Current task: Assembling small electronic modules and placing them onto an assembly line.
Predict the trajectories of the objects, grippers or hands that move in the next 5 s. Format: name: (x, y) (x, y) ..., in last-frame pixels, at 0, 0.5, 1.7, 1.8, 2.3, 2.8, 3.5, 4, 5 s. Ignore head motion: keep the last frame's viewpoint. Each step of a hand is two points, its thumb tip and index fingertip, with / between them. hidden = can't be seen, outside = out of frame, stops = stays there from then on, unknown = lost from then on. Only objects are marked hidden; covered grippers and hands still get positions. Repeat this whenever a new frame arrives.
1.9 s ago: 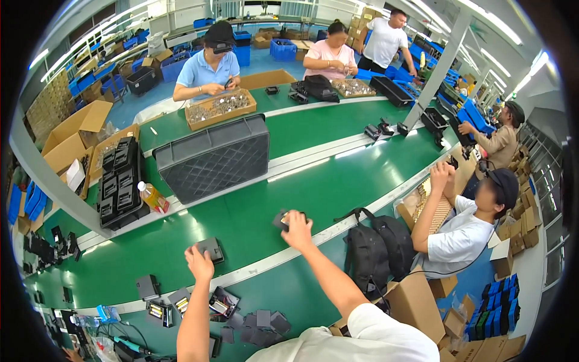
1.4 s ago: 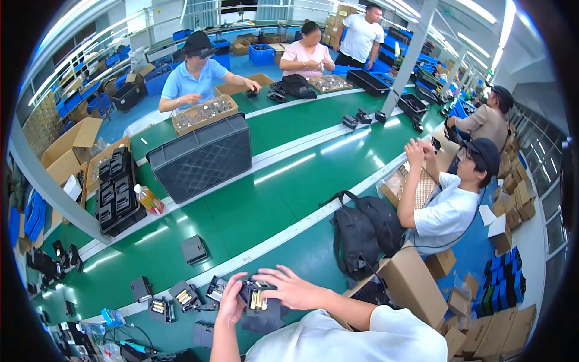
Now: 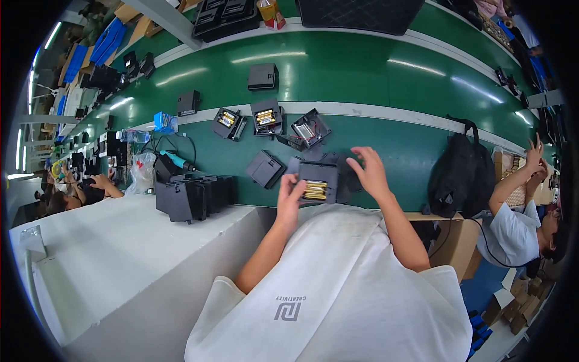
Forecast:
black plastic battery module: (318, 183) (291, 180) (314, 168) (322, 148) (339, 93) stops
black plastic battery module: (310, 129) (310, 129) (310, 129) (310, 129) (308, 129) (307, 130) (311, 144) (316, 148) (332, 133)
left hand: (304, 184)/(299, 183) (285, 173)/(287, 173) (323, 170)/(310, 156) (317, 168)/(304, 148) (293, 135)/(291, 132) (293, 138)/(289, 130) (310, 154)/(296, 138) (319, 157)/(306, 143) (325, 130)/(326, 129)
right hand: (346, 165)/(350, 150) (344, 168)/(341, 160) (342, 157)/(344, 141) (348, 140)/(351, 131) (345, 114)/(354, 94) (321, 143)/(304, 111) (320, 162)/(321, 124) (323, 166)/(328, 131) (361, 184)/(365, 176)

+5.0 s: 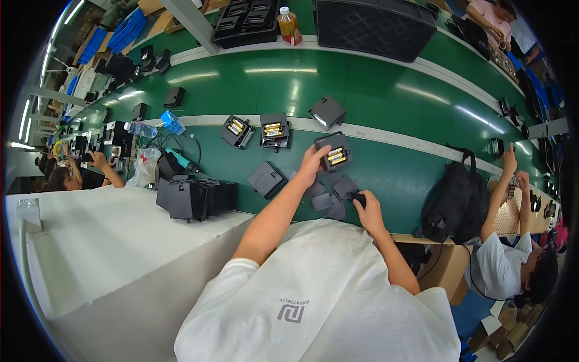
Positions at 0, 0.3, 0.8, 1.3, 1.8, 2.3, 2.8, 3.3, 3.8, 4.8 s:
black plastic battery module: (333, 151) (338, 120) (351, 177) (350, 183) (344, 181) (368, 148) (347, 87) stops
black plastic battery module: (274, 129) (274, 129) (274, 129) (274, 129) (274, 129) (274, 129) (274, 129) (296, 138) (316, 178) (317, 194)
black battery cover: (358, 199) (366, 196) (358, 183) (351, 189) hidden hidden hidden hidden hidden hidden
left hand: (326, 148)/(328, 147) (333, 120)/(330, 118) (337, 173)/(340, 168) (344, 192)/(344, 174) (341, 192)/(338, 172) (312, 174)/(295, 154) (281, 158)/(253, 151) (282, 140)/(277, 139) (311, 172)/(306, 172) (310, 189)/(301, 192)
right hand: (356, 203)/(361, 195) (364, 202)/(369, 201) (366, 193)/(366, 186) (360, 200)/(352, 195) (360, 200)/(354, 178) (380, 156)/(387, 151) (285, 129)/(280, 103) (297, 155)/(306, 123) (318, 199)/(319, 157) (342, 191)/(346, 175)

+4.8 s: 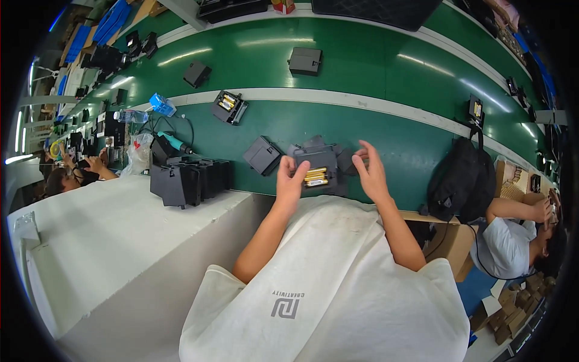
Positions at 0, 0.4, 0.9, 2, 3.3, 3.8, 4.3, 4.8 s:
black plastic battery module: (316, 170) (305, 159) (320, 155) (326, 161) (333, 113) (334, 58) stops
black plastic battery module: (229, 107) (229, 107) (229, 107) (229, 107) (229, 107) (230, 107) (292, 115) (288, 117)
black plastic battery module: (475, 110) (475, 110) (475, 110) (475, 110) (475, 110) (399, 69) (374, 65) (336, 135)
black battery cover: hidden (343, 159) (341, 171) (333, 167) hidden hidden hidden hidden
left hand: (308, 165)/(299, 167) (290, 162)/(284, 164) (312, 162)/(304, 158) (326, 174)/(315, 161) (296, 137)/(276, 122) (239, 120)/(215, 100) (300, 114)/(284, 92) (312, 130)/(320, 123)
right hand: (343, 165)/(346, 147) (346, 162)/(346, 144) (343, 170)/(340, 144) (338, 170)/(341, 162) (341, 126)/(353, 105) (364, 82)/(383, 67) (366, 101)/(377, 88) (355, 174)/(361, 148)

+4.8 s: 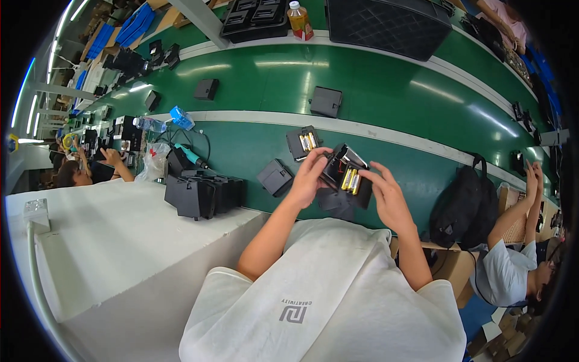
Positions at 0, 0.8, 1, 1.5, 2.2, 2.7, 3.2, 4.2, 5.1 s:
black plastic battery module: (304, 142) (304, 142) (304, 142) (304, 142) (304, 142) (304, 142) (304, 142) (315, 156) (318, 171)
black plastic battery module: (346, 172) (330, 203) (324, 212) (306, 211) (319, 204) (322, 199) (353, 130) (303, 110) (303, 110)
black battery cover: hidden hidden hidden (345, 185) (335, 194) hidden hidden hidden hidden
left hand: (324, 158)/(332, 152) (331, 191)/(330, 180) (320, 205)/(317, 195) (303, 195)/(298, 200) (316, 192)/(313, 185) (327, 201)/(317, 186) (317, 185)/(308, 173) (323, 178)/(296, 158) (325, 186)/(313, 167)
right hand: (361, 201)/(368, 178) (341, 215)/(342, 178) (337, 212)/(345, 182) (349, 174)/(350, 162) (344, 208)/(343, 197) (343, 204)/(340, 186) (365, 128)/(380, 119) (319, 160)/(327, 139) (320, 195)/(330, 155)

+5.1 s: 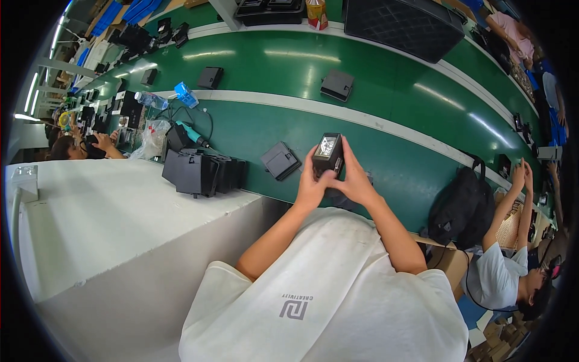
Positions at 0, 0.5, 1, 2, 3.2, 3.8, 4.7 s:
black plastic battery module: (328, 154) (320, 164) (331, 169) (358, 178) (374, 177) (375, 179) (383, 170)
black battery cover: (362, 181) (362, 181) (367, 170) hidden hidden hidden hidden
left hand: (334, 170)/(323, 150) (316, 169)/(313, 165) (321, 171)/(320, 159) (346, 192)/(342, 164) (351, 191)/(349, 153) (352, 196)/(352, 155) (349, 185)/(341, 152)
right hand: (328, 179)/(340, 140) (366, 190)/(368, 171) (366, 186)/(366, 171) (361, 192)/(363, 164) (358, 198)/(368, 159) (361, 203)/(376, 158) (359, 174)/(371, 155)

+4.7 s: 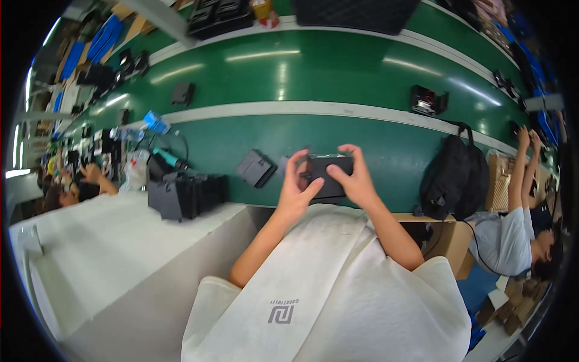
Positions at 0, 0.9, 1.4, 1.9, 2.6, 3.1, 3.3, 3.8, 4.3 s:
black plastic battery module: (329, 175) (313, 69) (227, 97) stops
black plastic battery module: (427, 100) (402, 85) (336, 150) (330, 170) (322, 184) (313, 183) (316, 186) (295, 193) (284, 182)
black battery cover: hidden hidden hidden hidden (300, 156) (300, 156) (300, 156) (300, 156) (309, 148)
left hand: (322, 183)/(307, 151) (304, 83)/(291, 72) (330, 143)/(341, 136) (320, 171)/(313, 157) (315, 175)/(311, 173) (305, 176)/(299, 176) (306, 180)/(299, 181) (288, 193)/(280, 197) (274, 187)/(271, 186)
right hand: (331, 169)/(341, 147) (394, 99)/(402, 90) (349, 182)/(346, 165) (348, 195)/(348, 166) (329, 198)/(329, 162) (320, 196)/(318, 165) (326, 181)/(332, 154) (320, 167)/(319, 151) (319, 156)/(305, 139)

